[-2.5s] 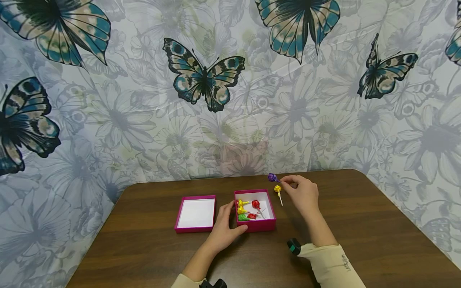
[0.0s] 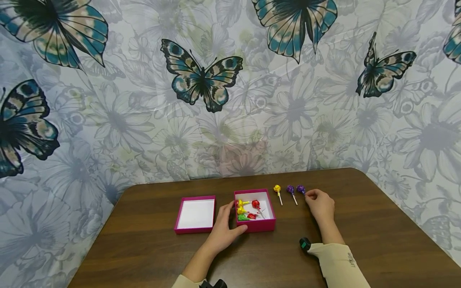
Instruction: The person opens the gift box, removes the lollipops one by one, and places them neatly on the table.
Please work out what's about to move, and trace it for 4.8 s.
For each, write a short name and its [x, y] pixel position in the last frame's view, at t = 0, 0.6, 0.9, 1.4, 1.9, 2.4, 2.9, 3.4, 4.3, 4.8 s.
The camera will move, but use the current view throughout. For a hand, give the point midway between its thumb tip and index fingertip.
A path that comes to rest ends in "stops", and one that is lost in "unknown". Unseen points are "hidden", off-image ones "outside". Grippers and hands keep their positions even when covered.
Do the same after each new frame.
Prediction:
right hand: [308, 197] [308, 197] [307, 197] [305, 189] [287, 183] [266, 192] [247, 205] [241, 214] [241, 218] [241, 219]

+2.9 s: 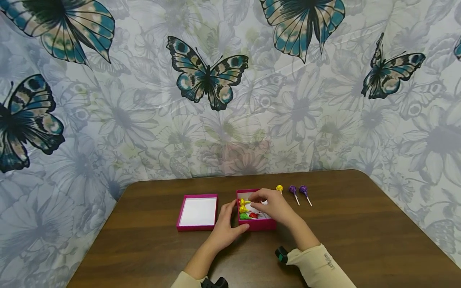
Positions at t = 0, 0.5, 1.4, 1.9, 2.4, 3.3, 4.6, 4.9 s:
green lollipop: [245, 216] [245, 216] [244, 217] [244, 217] [244, 215] [250, 201] [297, 178] [305, 179]
right hand: [250, 204] [243, 213] [243, 218] [243, 218] [242, 216] [250, 200] [300, 177] [308, 179]

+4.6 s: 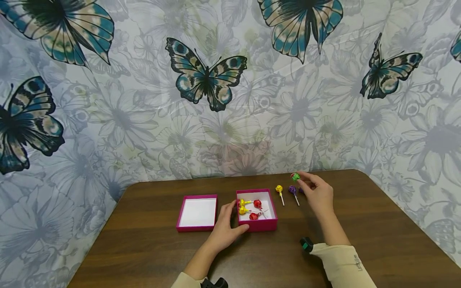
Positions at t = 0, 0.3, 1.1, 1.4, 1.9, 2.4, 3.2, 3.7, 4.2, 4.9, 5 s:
green lollipop: [296, 178] [304, 179] [317, 185] [315, 186] [316, 187] [315, 189] stops
right hand: [300, 177] [307, 179] [321, 185] [320, 187] [320, 188] [320, 189] [319, 188] [320, 187] [319, 183] [305, 175] [302, 175]

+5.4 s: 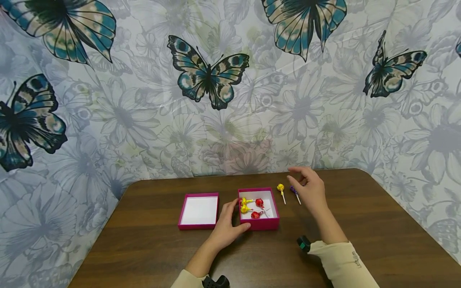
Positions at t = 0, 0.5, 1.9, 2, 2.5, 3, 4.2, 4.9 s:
right hand: [289, 175] [271, 189] [256, 208] [256, 211] [254, 216] [254, 217] [253, 216] [251, 209]

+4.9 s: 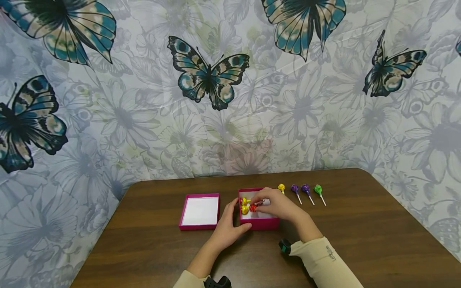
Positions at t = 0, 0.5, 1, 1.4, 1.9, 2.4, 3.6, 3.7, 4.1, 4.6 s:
red lollipop: [254, 208] [255, 198] [263, 186] [276, 176] [296, 167] [316, 166] [331, 182] [331, 182] [331, 186] [330, 187]
right hand: [252, 209] [255, 198] [263, 187] [276, 177] [297, 167] [318, 165] [334, 180] [334, 181] [334, 183] [332, 185]

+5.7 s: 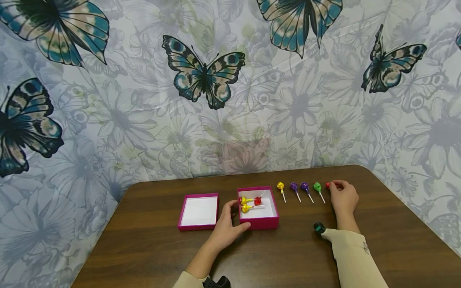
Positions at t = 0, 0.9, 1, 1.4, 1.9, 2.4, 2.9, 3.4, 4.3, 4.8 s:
right hand: [335, 183] [340, 179] [340, 178] [336, 170] [327, 156] [299, 159] [267, 183] [255, 206] [247, 221] [248, 223]

